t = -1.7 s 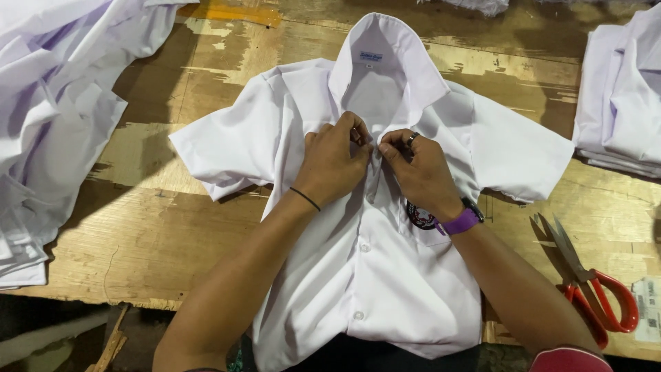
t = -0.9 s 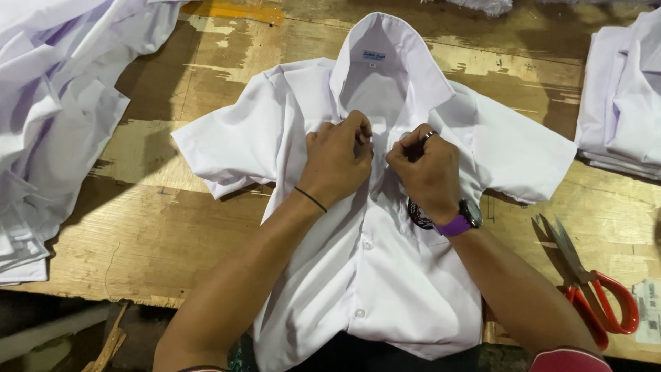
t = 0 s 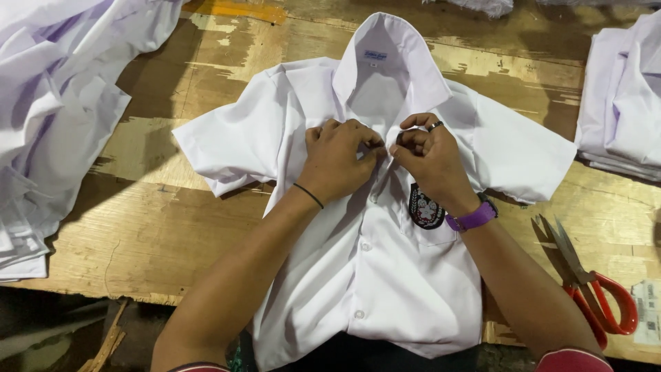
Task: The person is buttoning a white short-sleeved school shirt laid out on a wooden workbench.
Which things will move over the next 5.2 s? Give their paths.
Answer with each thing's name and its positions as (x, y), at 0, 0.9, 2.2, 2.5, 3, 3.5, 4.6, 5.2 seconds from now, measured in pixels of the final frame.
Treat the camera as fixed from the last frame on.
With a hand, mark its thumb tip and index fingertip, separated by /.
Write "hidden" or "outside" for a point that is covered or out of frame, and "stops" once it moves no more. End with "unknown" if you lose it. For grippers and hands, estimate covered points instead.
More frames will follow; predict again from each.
left hand: (374, 155)/(379, 147) (363, 156)/(375, 146) (363, 144)/(367, 133) (363, 145)/(368, 131) (363, 154)/(368, 145) (360, 150)/(370, 146) (362, 150)/(368, 138) (362, 149)/(369, 135)
right hand: (391, 149)/(403, 128) (389, 149)/(402, 129) (379, 145)/(392, 136) (383, 148)/(386, 132) (382, 151)/(389, 150) (385, 155)/(386, 150) (390, 150)/(386, 143) (380, 155)/(380, 144)

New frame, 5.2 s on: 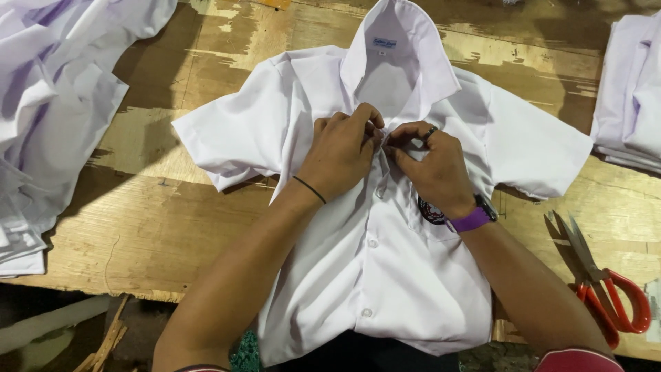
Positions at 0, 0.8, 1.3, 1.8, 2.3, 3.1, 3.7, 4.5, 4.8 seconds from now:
left hand: (371, 143)/(378, 128) (374, 140)/(375, 124) (384, 144)/(380, 124) (381, 136)/(375, 121) (382, 143)/(380, 126) (389, 140)/(389, 133) (384, 140)/(382, 123) (382, 138)/(365, 112) (380, 141)/(372, 116)

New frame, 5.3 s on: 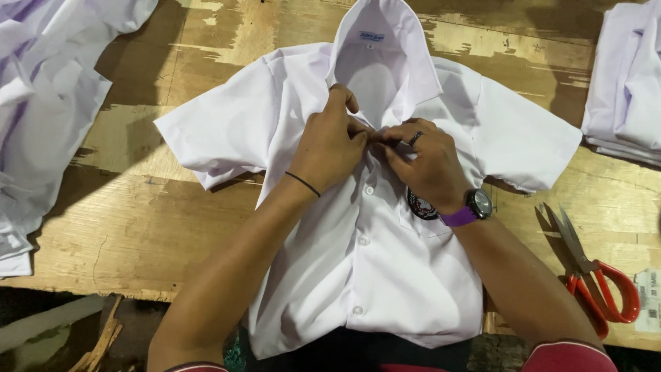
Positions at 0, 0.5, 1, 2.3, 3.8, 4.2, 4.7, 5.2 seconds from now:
left hand: (363, 136)/(357, 112) (364, 137)/(355, 111) (362, 139)/(356, 114) (367, 173)/(357, 164) (363, 134)/(366, 91) outside/(363, 347) (344, 331)/(331, 299) outside/(358, 370)
right hand: (379, 144)/(378, 136) (381, 145)/(377, 136) (383, 145)/(381, 136) (384, 137)/(386, 98) (381, 131)/(375, 95) (375, 121)/(376, 98) (364, 123)/(375, 98) (363, 117)/(373, 103)

